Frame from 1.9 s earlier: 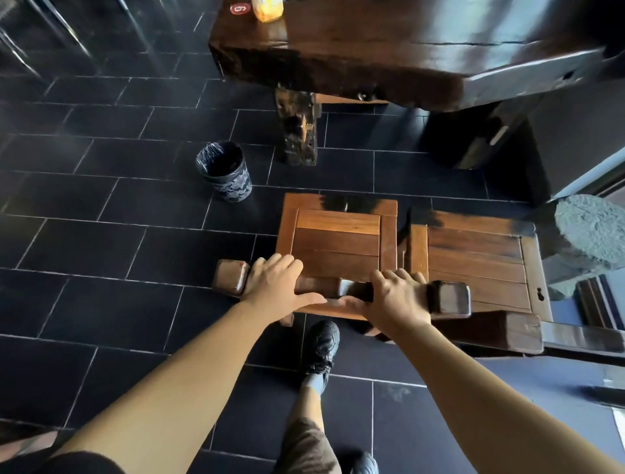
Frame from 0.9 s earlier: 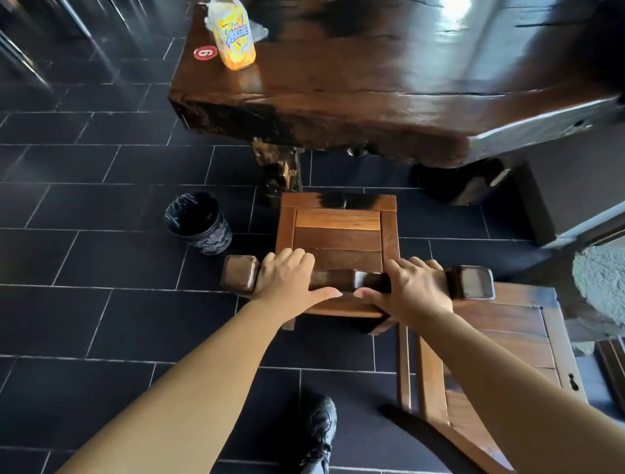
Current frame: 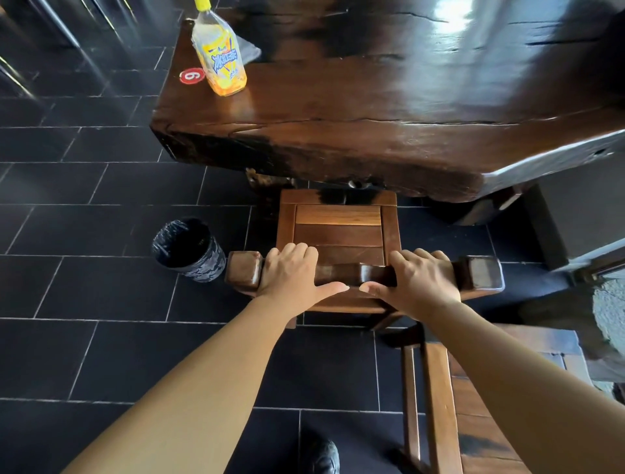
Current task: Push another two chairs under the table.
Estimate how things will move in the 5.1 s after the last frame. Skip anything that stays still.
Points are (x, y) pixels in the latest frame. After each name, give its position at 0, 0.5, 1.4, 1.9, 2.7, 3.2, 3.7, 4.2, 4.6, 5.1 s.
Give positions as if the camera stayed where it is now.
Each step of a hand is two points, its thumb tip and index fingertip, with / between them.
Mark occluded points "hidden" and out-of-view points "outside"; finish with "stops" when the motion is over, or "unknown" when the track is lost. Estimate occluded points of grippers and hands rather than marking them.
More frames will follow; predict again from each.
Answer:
wooden chair: (340, 256) (343, 260) (340, 282) stops
wooden chair: (488, 410) (488, 410) (488, 410) (488, 410) (488, 410) (510, 432) (520, 441) (517, 393) (511, 355) (502, 313)
left hand: (345, 281)/(308, 263) (348, 294)/(310, 265) (375, 448)/(350, 363) outside outside outside outside outside outside outside/(587, 377)
right hand: (363, 282)/(393, 271) (367, 293)/(380, 268) outside/(448, 391) outside outside outside outside outside outside outside

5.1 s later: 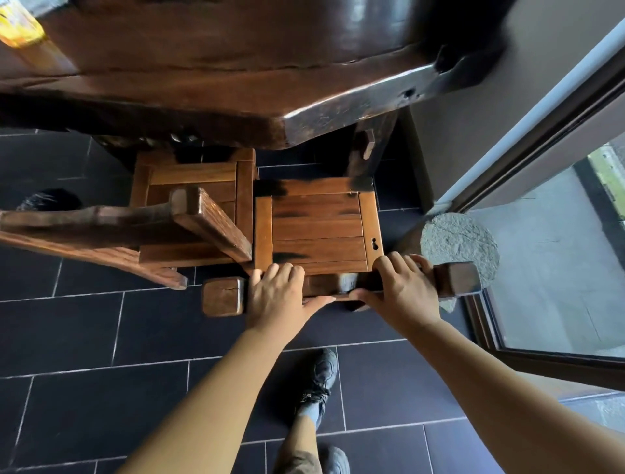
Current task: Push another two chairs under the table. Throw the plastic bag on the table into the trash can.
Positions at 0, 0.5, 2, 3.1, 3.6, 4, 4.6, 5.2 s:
wooden chair: (320, 249) (317, 217) (314, 226) stops
left hand: (331, 295)/(295, 284) (326, 238)/(293, 230) (311, 270)/(287, 221) outside outside outside outside outside
right hand: (355, 292)/(384, 278) (347, 236)/(376, 225) (384, 276)/(388, 221) outside/(178, 376) outside outside outside outside

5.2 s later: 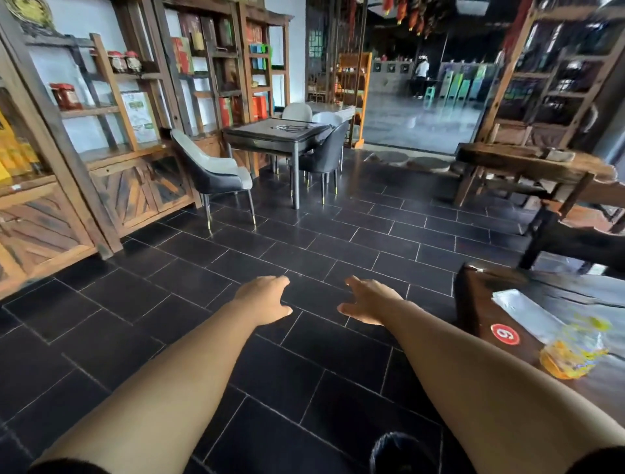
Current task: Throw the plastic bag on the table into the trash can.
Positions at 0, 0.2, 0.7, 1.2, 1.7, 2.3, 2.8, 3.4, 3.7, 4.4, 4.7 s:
clear plastic bag: (527, 315) (527, 315) (527, 315) (527, 315) (527, 315) (527, 315) (527, 315) (527, 315) (528, 314) (533, 311) (549, 295)
left hand: (291, 305)/(287, 279) (293, 262)/(292, 243) (340, 217)/(341, 206) (392, 198)/(394, 192) (436, 198)/(444, 193) (477, 215)/(491, 216) (515, 249)/(529, 251) (529, 288)/(542, 296) (533, 301)/(545, 308) (542, 299)/(543, 298) (558, 284)/(559, 282)
right hand: (339, 306)/(347, 281) (332, 269)/(345, 253) (369, 226)/(382, 220) (413, 212)/(425, 211) (451, 210)/(464, 213) (486, 231)/(504, 242) (524, 267)/(543, 285) (519, 300)/(521, 315) (516, 308)/(521, 319) (526, 309)/(528, 326) (543, 293)/(545, 303)

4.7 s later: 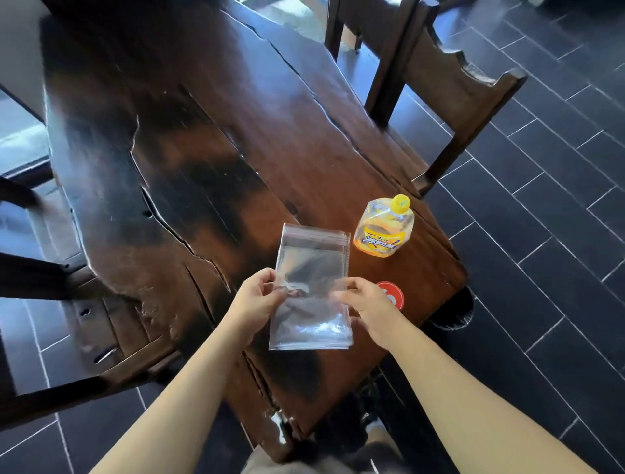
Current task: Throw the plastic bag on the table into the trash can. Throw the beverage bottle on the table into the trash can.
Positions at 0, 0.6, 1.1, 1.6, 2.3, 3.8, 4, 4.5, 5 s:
clear plastic bag: (311, 288) (313, 288) (378, 289) (542, 288) (470, 310) (441, 317) stops
left hand: (287, 288)/(289, 287) (285, 289)/(284, 288) (352, 290)/(349, 290) (518, 288)/(515, 290) (456, 305)/(457, 306) (541, 274)/(527, 261) (538, 276)/(521, 260) (411, 278)/(392, 264) (388, 241)/(359, 217)
right hand: (332, 294)/(333, 284) (343, 293)/(341, 285) (406, 297)/(408, 291) (568, 299)/(577, 295) (488, 315)/(488, 313) (563, 271)/(557, 258) (565, 274)/(556, 258) (453, 253)/(447, 228) (405, 224)/(408, 198)

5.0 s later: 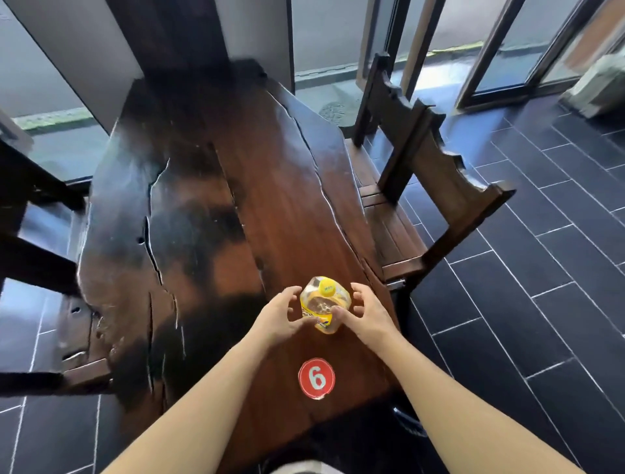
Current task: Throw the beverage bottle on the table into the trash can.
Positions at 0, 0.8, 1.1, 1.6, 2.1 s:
beverage bottle with yellow cap and label: (325, 304) (411, 328) (491, 377) (471, 397) (422, 391)
left hand: (317, 319)/(301, 288) (412, 337)/(394, 319) (498, 394)/(480, 367) (476, 407)/(473, 391) (424, 399)/(419, 384)
right hand: (331, 307)/(351, 282) (426, 331)/(433, 309) (514, 387)/(515, 358) (487, 404)/(488, 384) (427, 400)/(434, 384)

